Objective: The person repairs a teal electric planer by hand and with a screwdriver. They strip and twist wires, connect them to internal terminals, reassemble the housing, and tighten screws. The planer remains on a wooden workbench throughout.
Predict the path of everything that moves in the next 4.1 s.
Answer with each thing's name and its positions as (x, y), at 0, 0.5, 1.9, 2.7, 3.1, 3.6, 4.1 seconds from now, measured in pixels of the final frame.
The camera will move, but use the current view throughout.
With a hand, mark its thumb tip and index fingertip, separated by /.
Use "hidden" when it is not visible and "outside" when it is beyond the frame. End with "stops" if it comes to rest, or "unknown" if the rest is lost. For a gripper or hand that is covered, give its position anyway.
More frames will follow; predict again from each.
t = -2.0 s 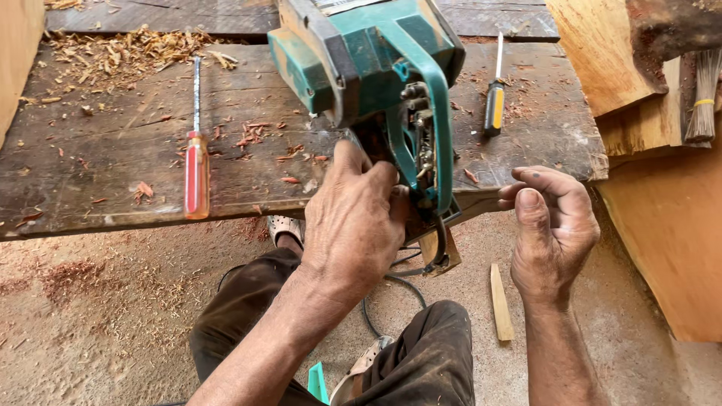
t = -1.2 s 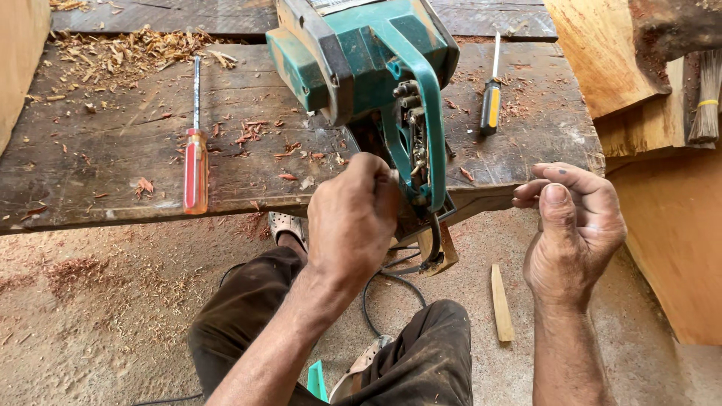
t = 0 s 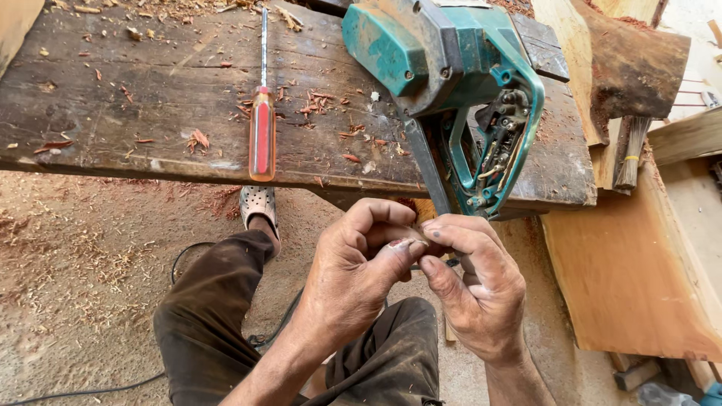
small thin wood sliver: (420, 236) (416, 261) (409, 348) (420, 379) (327, 369) (215, 356) hidden
left hand: (413, 242)/(411, 220) (395, 267)/(398, 249) (402, 358)/(404, 344) (415, 393)/(418, 385) (383, 359)/(385, 359) (230, 352)/(221, 338) (294, 337)/(292, 328)
right hand: (423, 263)/(429, 238) (425, 266)/(436, 261) (417, 359)/(421, 346) (430, 393)/(429, 380) (467, 355)/(466, 348) (432, 338)/(429, 333) (326, 344)/(323, 340)

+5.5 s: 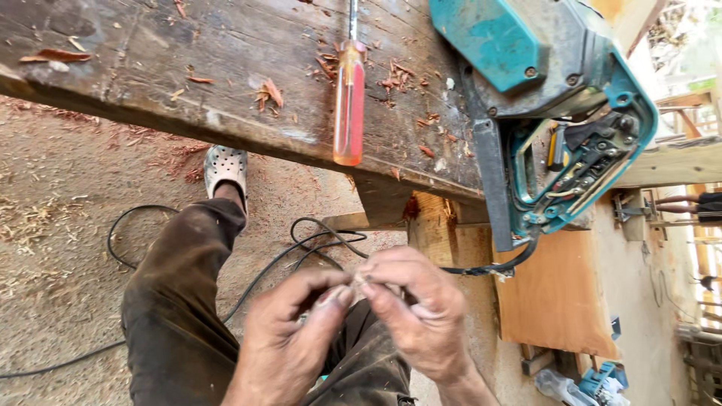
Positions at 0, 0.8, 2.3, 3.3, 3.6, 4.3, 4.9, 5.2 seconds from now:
small thin wood sliver: (360, 279) (487, 294) hidden hidden hidden (608, 139) stops
left hand: (343, 302)/(347, 289) (467, 293)/(470, 293) (589, 145)/(587, 138) (600, 147)/(603, 137) (596, 150)/(610, 136) (573, 161)/(591, 143) (562, 175)/(594, 145) (542, 157)/(594, 126)
right hand: (362, 291)/(368, 281) (480, 305)/(491, 296) (615, 182)/(599, 172) (603, 192)/(591, 183) (605, 193)/(594, 185) (602, 195)/(594, 187) (591, 194)/(583, 187) (592, 191)/(585, 184)

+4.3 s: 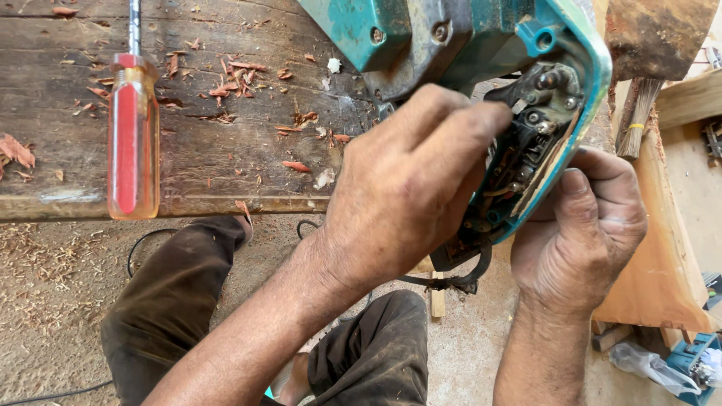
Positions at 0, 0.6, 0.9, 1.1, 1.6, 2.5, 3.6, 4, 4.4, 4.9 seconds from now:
left hand: (484, 146)/(493, 119) (476, 167)/(500, 120) (442, 146)/(482, 93) (473, 169)/(505, 119) (461, 165)/(501, 109) (466, 155)/(505, 104) (437, 149)/(482, 102) (445, 157)/(480, 117) (443, 147)/(471, 115) (315, 333)/(321, 297)
right hand: (572, 176)/(566, 163) (557, 176)/(552, 164) (557, 173)/(552, 161) (566, 168)/(558, 157) (569, 167)/(562, 153) (563, 170)/(549, 164) (582, 164)/(564, 158) (605, 161)/(551, 119) (617, 158)/(543, 104) (624, 201)/(583, 153)

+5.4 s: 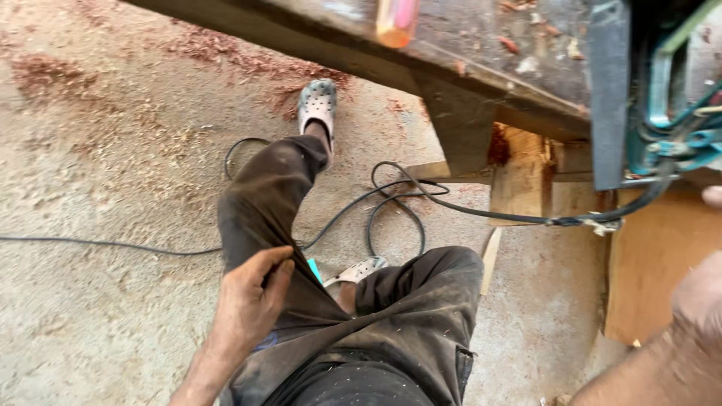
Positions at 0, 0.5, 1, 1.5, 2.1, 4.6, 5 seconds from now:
left hand: (288, 266)/(286, 251) (267, 234)/(252, 213) (268, 218)/(251, 213) stops
right hand: (720, 223)/(711, 188) outside outside outside outside outside outside

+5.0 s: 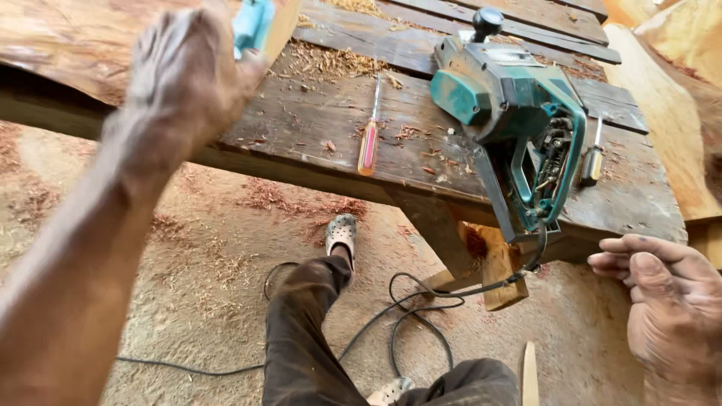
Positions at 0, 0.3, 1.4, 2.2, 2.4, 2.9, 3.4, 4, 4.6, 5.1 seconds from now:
teal plastic handle cover: (253, 27) (386, 159) (530, 157) (530, 158) (547, 146) (556, 140) (558, 138) (558, 140) (559, 148) (559, 151)
left hand: (261, 53)/(246, 45) (360, 137)/(379, 152) (544, 198)/(526, 161) (545, 206)/(525, 165) (561, 195)/(534, 157) (566, 188)/(538, 151) (559, 211)/(535, 166) (548, 224)/(534, 170) (531, 246)/(530, 182) (527, 272)/(525, 206)
right hand: (642, 253)/(627, 246) (629, 260)/(617, 246) (662, 290)/(650, 272) (649, 282)/(640, 263) (629, 250)/(623, 231) (586, 180)/(595, 152) (536, 156)/(561, 136) (527, 157)/(538, 124) (533, 169)/(535, 136) (536, 165)/(544, 131)

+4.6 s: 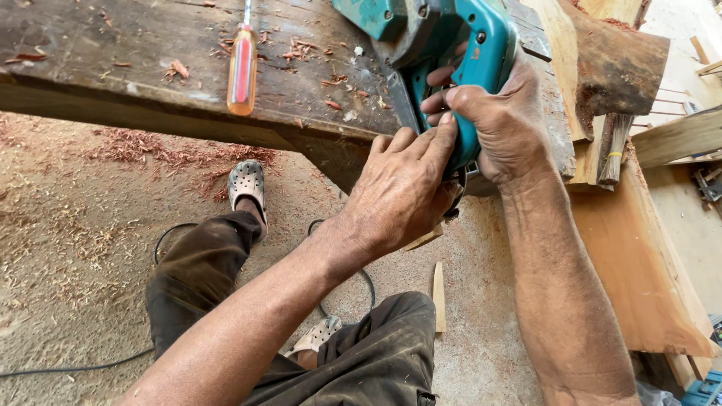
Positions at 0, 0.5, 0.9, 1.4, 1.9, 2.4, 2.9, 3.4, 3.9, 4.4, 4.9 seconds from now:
teal plastic handle cover: (479, 70) (479, 75) (478, 73) (482, 66) (481, 70) (483, 70) (490, 60) (485, 70) (481, 64) stops
left hand: (448, 189)/(447, 114) (443, 216)/(441, 143) (436, 210)/(429, 130) (415, 92)/(423, 52) (423, 125)/(429, 75) (407, 80)/(426, 24) (440, 71)/(456, 5) (290, 31)/(301, 13) outside outside outside
right hand: (452, 97)/(454, 55) (455, 92)/(463, 49) (450, 95)/(459, 50) (457, 100)/(453, 52) (456, 101)/(458, 51) (452, 101)/(453, 54) (454, 97)/(454, 71) (451, 92)/(451, 62) (443, 86)/(447, 66) (447, 82)/(457, 41) (448, 82)/(457, 43)

